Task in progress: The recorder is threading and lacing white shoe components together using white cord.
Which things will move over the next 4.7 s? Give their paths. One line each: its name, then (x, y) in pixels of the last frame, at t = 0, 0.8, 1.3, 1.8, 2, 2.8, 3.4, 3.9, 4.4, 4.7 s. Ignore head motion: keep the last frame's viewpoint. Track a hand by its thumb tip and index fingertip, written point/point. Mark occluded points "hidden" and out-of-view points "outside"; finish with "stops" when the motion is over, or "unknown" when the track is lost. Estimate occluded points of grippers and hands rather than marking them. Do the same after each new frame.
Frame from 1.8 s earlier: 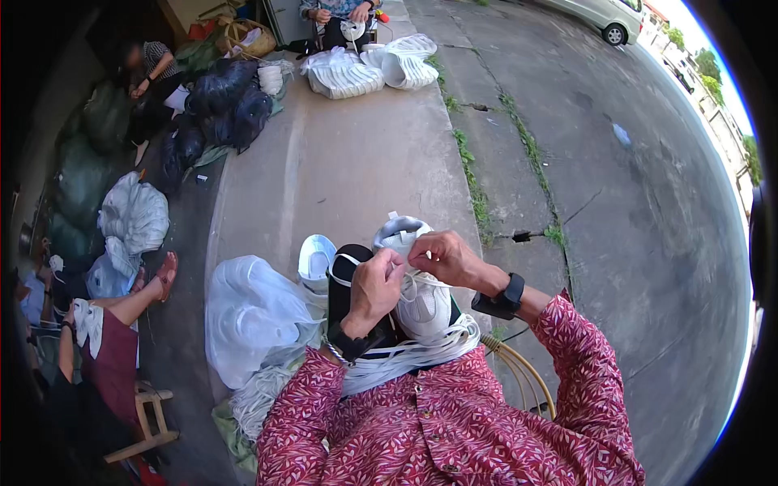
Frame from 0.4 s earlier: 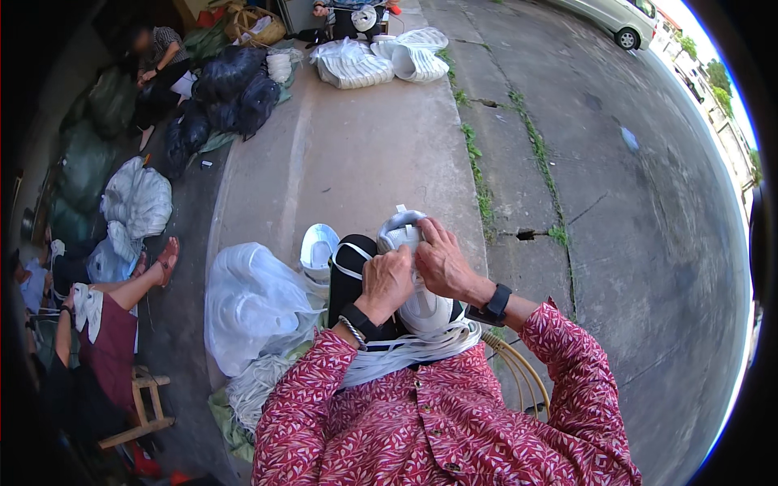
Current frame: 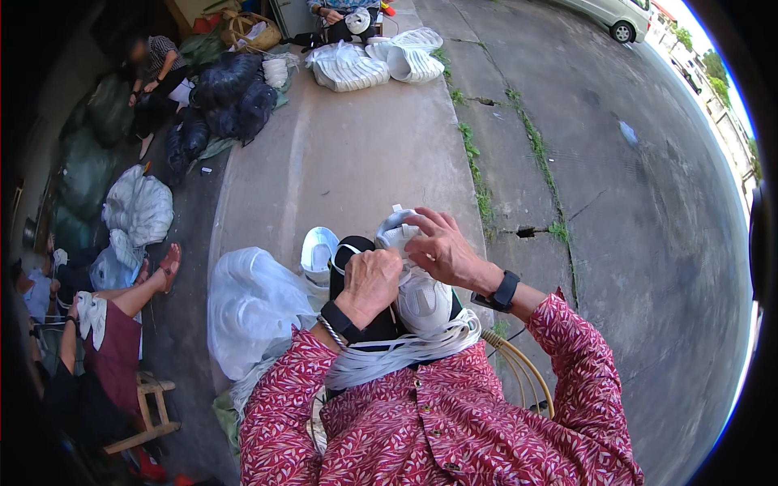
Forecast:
white sneaker: (418, 277) (411, 263) (415, 273) stops
left hand: (389, 268)/(386, 265) (399, 309)/(406, 299) (385, 273)/(385, 271) (394, 263)/(393, 262) (395, 258)/(395, 256) (395, 262)/(393, 262) (396, 265)/(395, 261) (404, 261)/(401, 261) (402, 265)/(398, 261) (394, 259)/(395, 248)
right hand: (416, 258)/(414, 252) (325, 314)/(324, 306) (417, 237)/(413, 227) (417, 249)/(413, 233) (415, 252)/(411, 234) (415, 258)/(408, 233) (420, 251)/(416, 239) (428, 257)/(430, 249) (422, 266)/(425, 261) (423, 264)/(428, 261)

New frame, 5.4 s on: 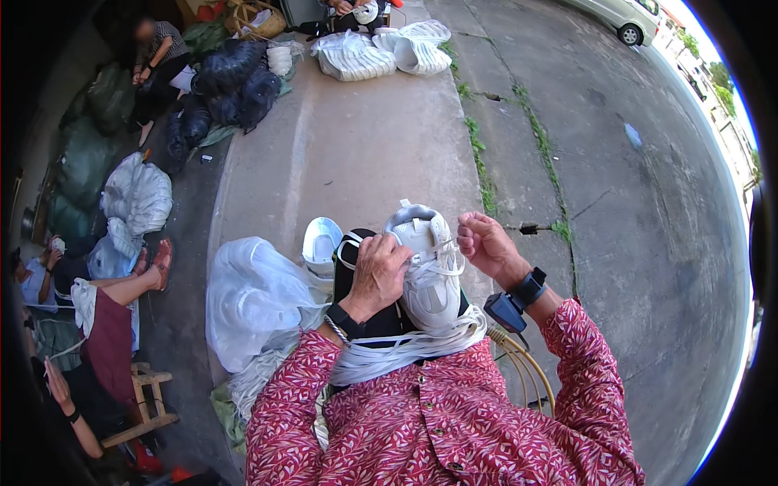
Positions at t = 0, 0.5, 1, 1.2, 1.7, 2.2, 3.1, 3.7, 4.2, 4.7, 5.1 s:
left hand: (405, 264)/(404, 256) (366, 258)/(367, 258) (270, 276)/(265, 274) (385, 277)/(384, 271) (409, 266)/(404, 263) (406, 269)/(400, 261) (403, 272)/(398, 273) (382, 262)/(376, 262) (385, 266)/(385, 244) (406, 255)/(400, 248) (403, 257)/(396, 250)
right hand: (465, 216)/(464, 219) (579, 182)/(579, 188) (657, 209)/(655, 212) (538, 214)/(533, 217) (441, 268)/(442, 264) (437, 269)/(438, 265) (437, 264)/(438, 261) (440, 264)/(431, 246) (449, 254)/(435, 235) (573, 176)/(568, 171) (621, 195)/(617, 193)

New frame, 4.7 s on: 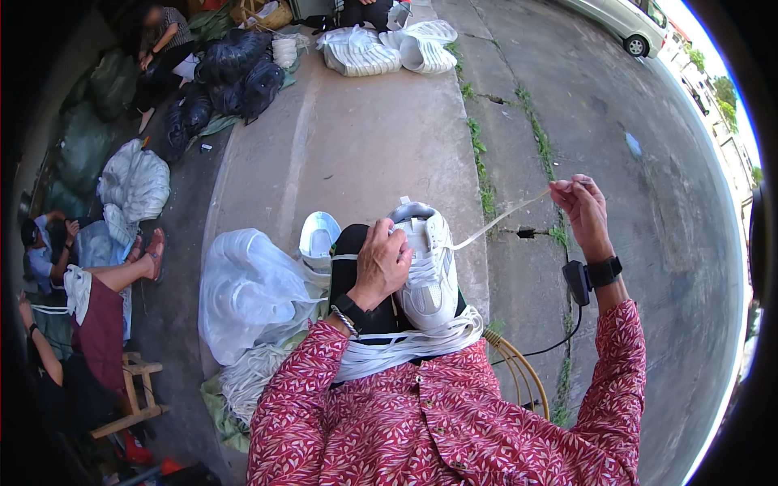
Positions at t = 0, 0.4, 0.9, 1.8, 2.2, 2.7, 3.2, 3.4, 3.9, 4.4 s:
white shoelace: (432, 258) (434, 253) (419, 259) (406, 258) (401, 263) (402, 264) (400, 265) (400, 262) (404, 262) (427, 255)
left hand: (407, 251)/(401, 244) (404, 253)/(397, 246) (365, 248)/(382, 249) (265, 281)/(271, 283) (392, 263)/(389, 263) (394, 263)/(390, 265) (397, 262)/(393, 253) (391, 260)/(395, 241) (394, 262)/(398, 250) (424, 249)/(421, 249)
right hand: (577, 182)/(573, 176) (623, 204)/(619, 201) (445, 248)/(443, 257) (428, 235)/(428, 230) (412, 251)/(408, 245) (410, 253)/(406, 247) (410, 261)/(406, 254) (409, 262)/(403, 253) (413, 252)/(411, 242) (446, 252)/(441, 240)

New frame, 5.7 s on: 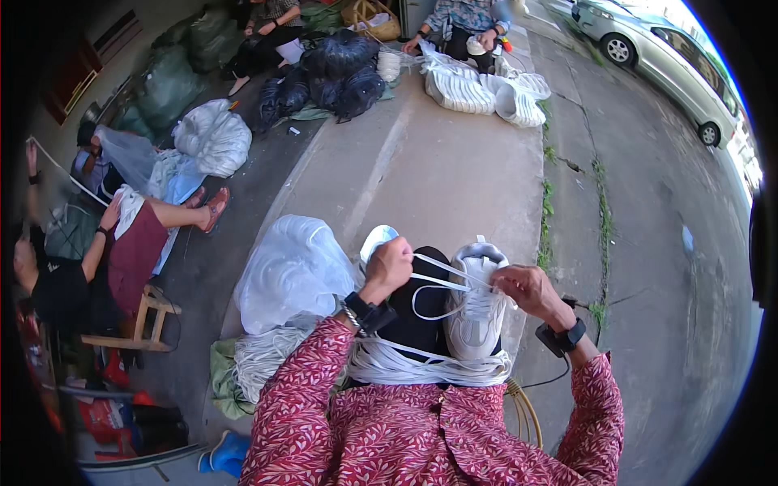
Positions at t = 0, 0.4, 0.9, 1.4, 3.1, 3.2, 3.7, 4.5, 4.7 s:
white shoelace: (466, 288) (473, 285) (480, 286) (478, 285) (480, 287) (480, 287) (481, 285) (476, 292) (477, 291)
left hand: (409, 251)/(407, 256) (407, 250)/(411, 253) (345, 244)/(353, 246) (420, 253)/(423, 250) (402, 255)/(404, 261) (400, 254)/(402, 260) (418, 256)/(418, 262) (450, 280)/(444, 286) (451, 280)/(445, 285)
right hand: (504, 285)/(499, 279) (493, 281)/(488, 284) (573, 244)/(562, 250) (597, 248)/(588, 250) (605, 234)/(597, 232) (609, 233)/(601, 231) (665, 237)/(659, 232) (611, 296)/(606, 297) (581, 290)/(574, 292)

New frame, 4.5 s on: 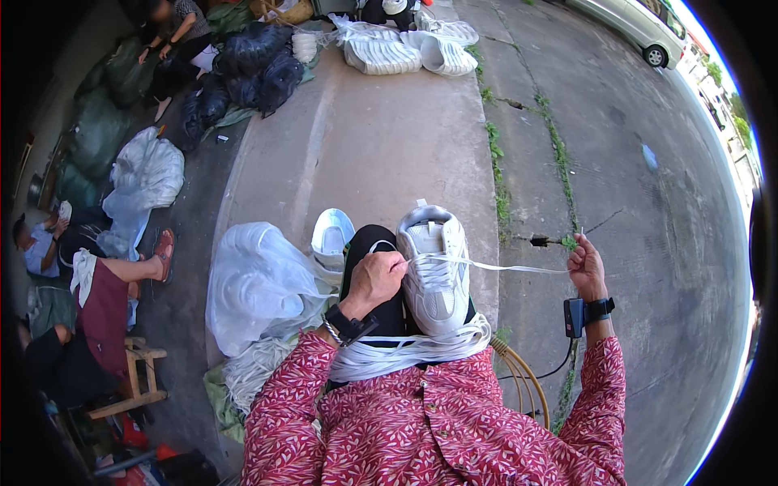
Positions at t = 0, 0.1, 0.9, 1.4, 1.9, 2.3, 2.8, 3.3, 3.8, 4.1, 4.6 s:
white shoelace: (434, 261) (434, 261) (435, 263) (434, 260) (420, 264) (436, 261) (430, 259) (446, 265) (419, 251) (396, 246) (437, 249)
left hand: (401, 258)/(397, 264) (402, 257)/(397, 263) (408, 253)/(402, 258) (402, 250)/(396, 251) (399, 251)/(405, 237) (409, 241)/(414, 214) (498, 304)/(495, 299) (448, 231)/(444, 229) (327, 243)/(323, 248) (353, 227)/(355, 230) (322, 230)/(329, 235)
right hand: (584, 234)/(579, 235) (549, 233)/(541, 237) (459, 248)/(457, 257) (454, 234)/(459, 238) (420, 254)/(412, 244) (481, 222)/(481, 218) (458, 243)/(443, 226) (462, 243)/(459, 236) (437, 236)/(431, 229) (420, 249)/(419, 257) (511, 185)/(501, 193)

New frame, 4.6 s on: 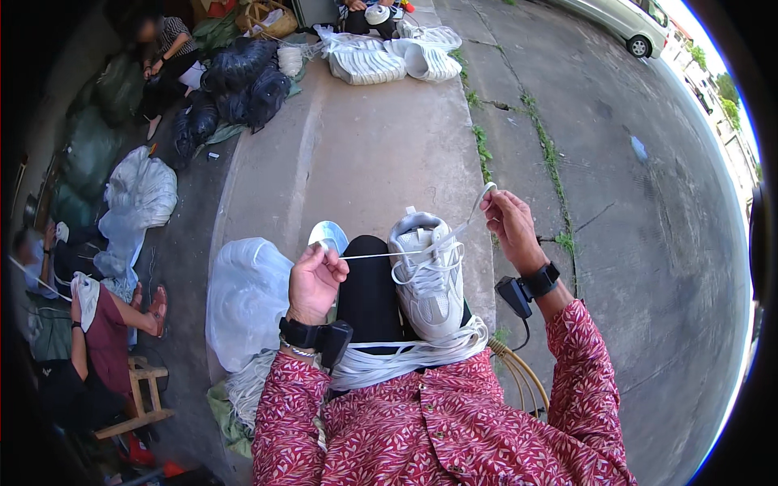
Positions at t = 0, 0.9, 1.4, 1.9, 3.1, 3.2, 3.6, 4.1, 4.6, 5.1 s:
white shoelace: (427, 259) (424, 262) (421, 264) (422, 266) (431, 269) (405, 268) (424, 269) (443, 258) (430, 268) (417, 259)
left hand: (314, 246)/(321, 251) (393, 259)/(394, 263) (390, 257)/(387, 261) (391, 257)/(388, 259) (424, 260)/(423, 252) (465, 286)/(464, 279) (401, 256)/(401, 245) (451, 264)/(451, 257) (417, 247)/(414, 243) (370, 245)/(361, 254)
right hand: (496, 190)/(486, 199) (527, 199)/(515, 203) (449, 239)/(447, 251) (445, 248)/(448, 259) (442, 250)/(440, 239) (440, 249)/(439, 239) (441, 250)/(437, 239) (444, 250)/(441, 239) (445, 249)/(441, 241) (453, 223)/(450, 226)

